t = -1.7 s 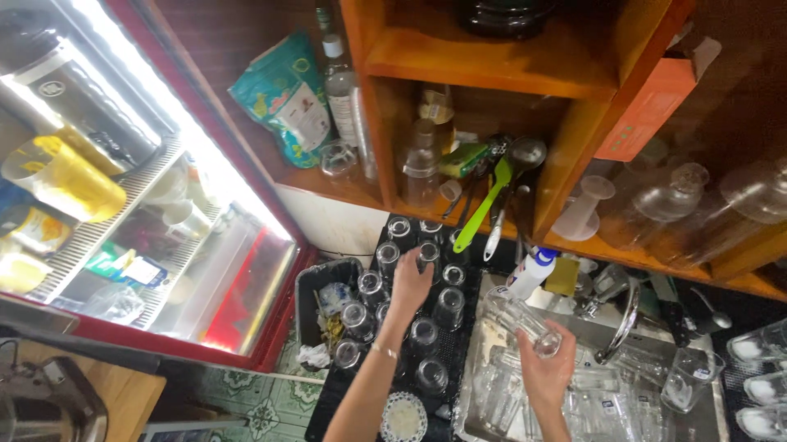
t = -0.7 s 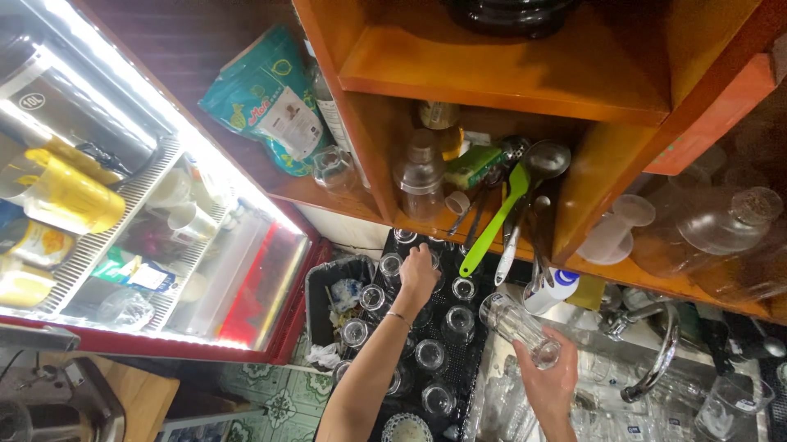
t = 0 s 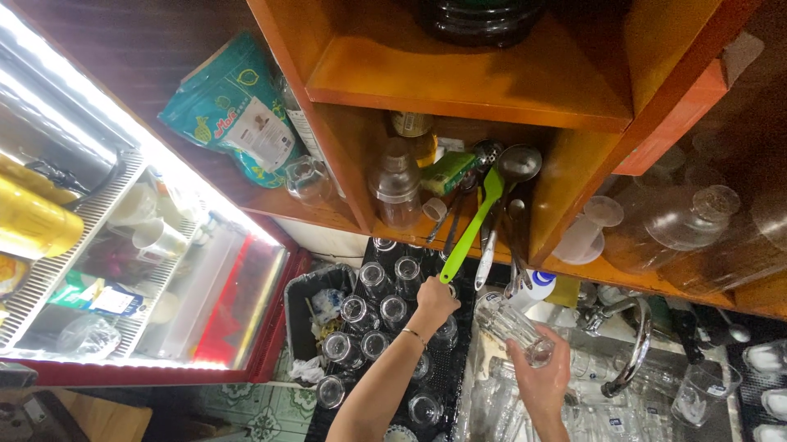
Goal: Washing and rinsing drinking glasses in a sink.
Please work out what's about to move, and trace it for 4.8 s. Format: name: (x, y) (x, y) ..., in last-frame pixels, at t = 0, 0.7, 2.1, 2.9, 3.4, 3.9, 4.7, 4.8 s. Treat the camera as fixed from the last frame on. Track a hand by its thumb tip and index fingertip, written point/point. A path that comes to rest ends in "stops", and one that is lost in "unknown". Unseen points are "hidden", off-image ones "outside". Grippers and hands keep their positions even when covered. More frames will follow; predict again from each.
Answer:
tall clear drinking glass: (513, 328) (467, 298) (441, 285) stops
small clear drinking glass: (446, 292) (425, 278) (385, 291) (483, 369) (467, 369) (463, 366) (449, 363) (447, 361)
left hand: (458, 305)/(439, 288) (439, 287)/(419, 286) (390, 291)/(366, 286) (462, 370)/(444, 339) (434, 377)/(415, 338) (423, 372)/(409, 350) (433, 363)/(412, 338) (433, 357)/(414, 330)
right hand: (511, 345)/(539, 328) (463, 307)/(481, 286) (426, 301)/(440, 273) (467, 385)/(487, 353) (456, 382)/(477, 359) (450, 379)/(468, 352) (442, 381)/(464, 345) (442, 382)/(464, 346)

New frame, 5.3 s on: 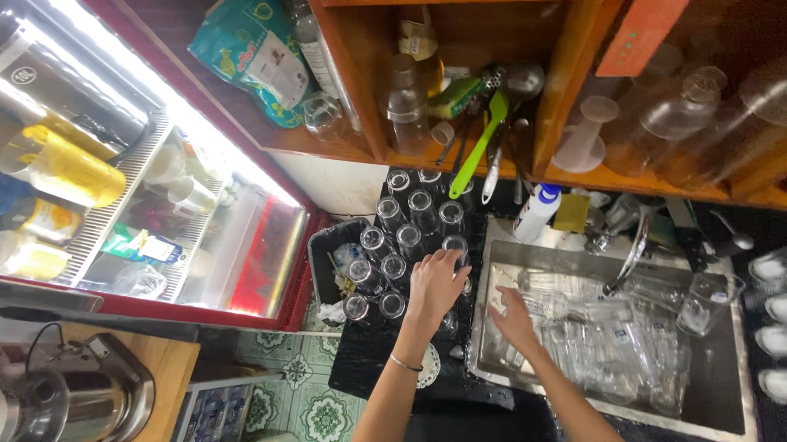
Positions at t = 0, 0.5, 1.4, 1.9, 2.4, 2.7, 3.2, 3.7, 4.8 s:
clear glass tumbler: (516, 344) (516, 344) (512, 327) (577, 313) (625, 279) (632, 266) (630, 270) (612, 285) (615, 299)
left hand: (468, 268)/(459, 253) (485, 299)/(482, 300) (503, 297)/(504, 286) (580, 319)/(538, 299) (620, 320)/(586, 279) (626, 309)/(592, 268) (625, 315)/(589, 279) (610, 320)/(565, 289) (574, 286)/(600, 296)
right hand: (491, 308)/(500, 288) (564, 342)/(567, 339) (492, 336)/(500, 343) (546, 330)/(554, 333) (621, 255)/(616, 234) (597, 239)/(589, 245) (575, 233)/(574, 241) (605, 276)/(589, 269) (612, 255)/(607, 241)

